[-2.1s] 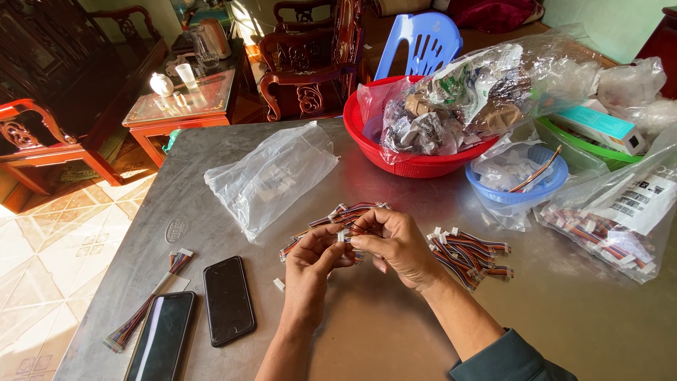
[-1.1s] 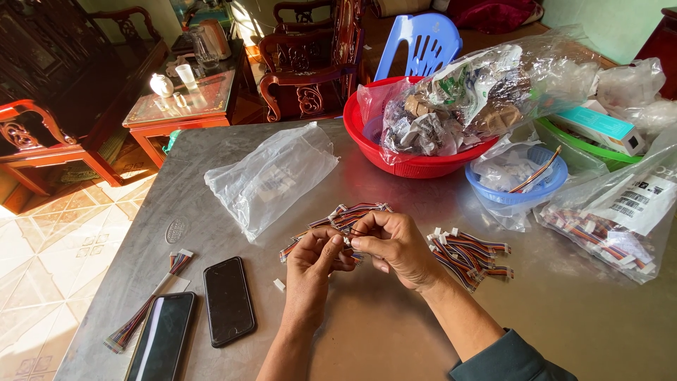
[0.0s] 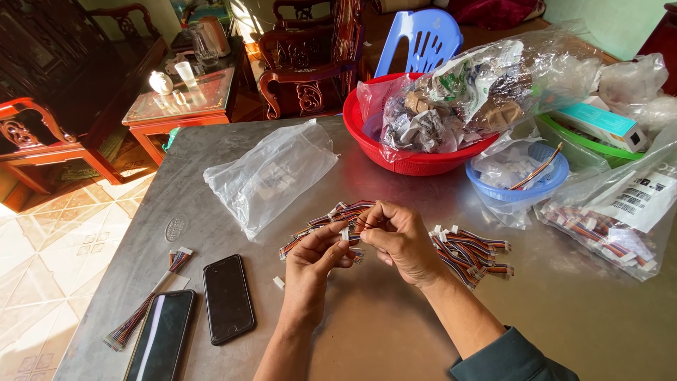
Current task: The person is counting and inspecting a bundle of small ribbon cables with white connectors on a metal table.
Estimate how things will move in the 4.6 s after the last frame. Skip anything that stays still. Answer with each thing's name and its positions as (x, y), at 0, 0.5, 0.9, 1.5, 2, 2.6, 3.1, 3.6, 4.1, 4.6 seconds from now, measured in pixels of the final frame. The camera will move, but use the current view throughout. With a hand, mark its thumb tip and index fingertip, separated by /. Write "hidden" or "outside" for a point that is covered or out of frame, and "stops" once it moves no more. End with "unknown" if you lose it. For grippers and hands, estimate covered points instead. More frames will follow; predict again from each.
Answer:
left hand: (347, 243)/(346, 224) (345, 241)/(346, 223) (345, 242)/(346, 222) (345, 242)/(346, 223) (345, 243)/(346, 224) (343, 244)/(343, 229) (338, 236)/(343, 239) stops

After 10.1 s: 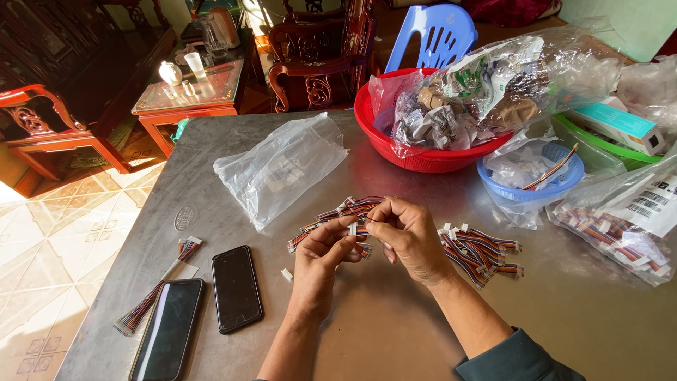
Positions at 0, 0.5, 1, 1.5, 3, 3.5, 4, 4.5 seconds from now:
left hand: (353, 238)/(356, 219) (352, 237)/(354, 219) (353, 236)/(355, 219) (353, 236)/(355, 219) (352, 240)/(353, 225) (348, 228)/(351, 234) (348, 228)/(352, 236) (352, 238)/(354, 223)
right hand: (369, 226)/(374, 231) (368, 224)/(373, 231) (366, 224)/(371, 232) (366, 225)/(370, 232) (361, 230)/(369, 236) (363, 237)/(363, 243) (360, 231)/(365, 237) (369, 226)/(375, 233)

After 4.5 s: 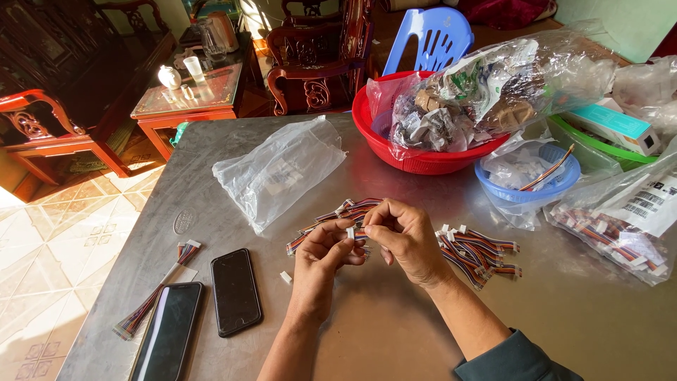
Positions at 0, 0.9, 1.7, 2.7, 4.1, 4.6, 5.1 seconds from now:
multicolored ribbon cable with white connectors: (361, 230) (362, 229) (361, 228) (361, 230) (458, 236) hidden hidden
multicolored ribbon cable with white connectors: hidden hidden hidden hidden (380, 225) (370, 232) (360, 230)
left hand: (351, 241)/(352, 226) (352, 238)/(353, 224) (350, 237)/(353, 223) (351, 238)/(354, 224) (320, 225)/(317, 210) (327, 229)/(326, 216) (332, 231)/(337, 225)
right hand: (368, 228)/(374, 235) (369, 229)/(377, 236) (367, 226)/(374, 237) (364, 230)/(370, 236) (455, 232)/(461, 227) (385, 239)/(383, 221) (368, 240)/(374, 231)

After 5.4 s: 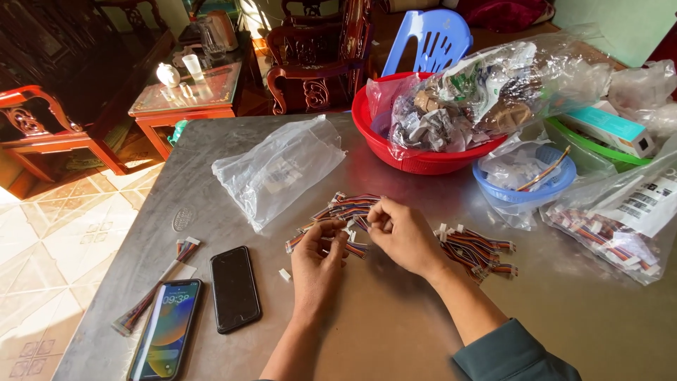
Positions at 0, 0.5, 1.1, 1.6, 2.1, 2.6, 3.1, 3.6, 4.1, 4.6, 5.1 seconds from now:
multicolored ribbon cable with white connectors: (362, 223) (361, 227) (365, 229) (369, 232) (364, 247) (365, 241) (362, 231) (370, 228) (350, 219) stops
left hand: (343, 234)/(347, 227) (358, 242)/(361, 242) (371, 250)/(376, 254) (368, 248)/(369, 256) (352, 230)/(355, 225) (360, 235)/(359, 240) (367, 242)/(366, 246) (370, 250)/(370, 251) (351, 235)/(353, 241) stops
right hand: (373, 229)/(373, 228) (364, 213)/(365, 212) (362, 242)/(364, 241) (360, 223)/(370, 230) (354, 236)/(358, 239) (358, 227)/(369, 235) (358, 219)/(364, 231) (361, 219)/(371, 229) (353, 230)/(350, 231) stops

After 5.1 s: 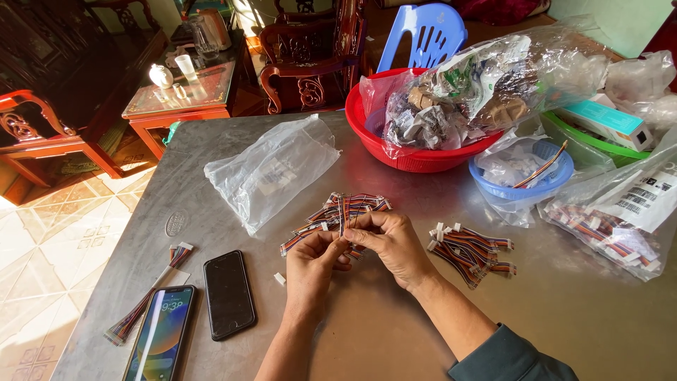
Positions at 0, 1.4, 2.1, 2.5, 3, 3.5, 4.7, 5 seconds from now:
multicolored ribbon cable with white connectors: (344, 220) (348, 220) (378, 210) (376, 214) (374, 221) (376, 219) (367, 225) (366, 225)
left hand: (346, 237)/(348, 242) (347, 237)/(351, 241) (345, 248)/(341, 222) (349, 256)/(352, 248) (354, 255)/(355, 252) (356, 256)/(360, 260) (328, 230)/(331, 220) (334, 235)/(334, 215)
right hand: (345, 230)/(344, 234) (347, 230)/(348, 235) (369, 204)/(368, 209) (366, 210)/(367, 215) (359, 219)/(366, 222) (361, 221)/(370, 222) (348, 234)/(350, 231) (350, 234)/(352, 230)

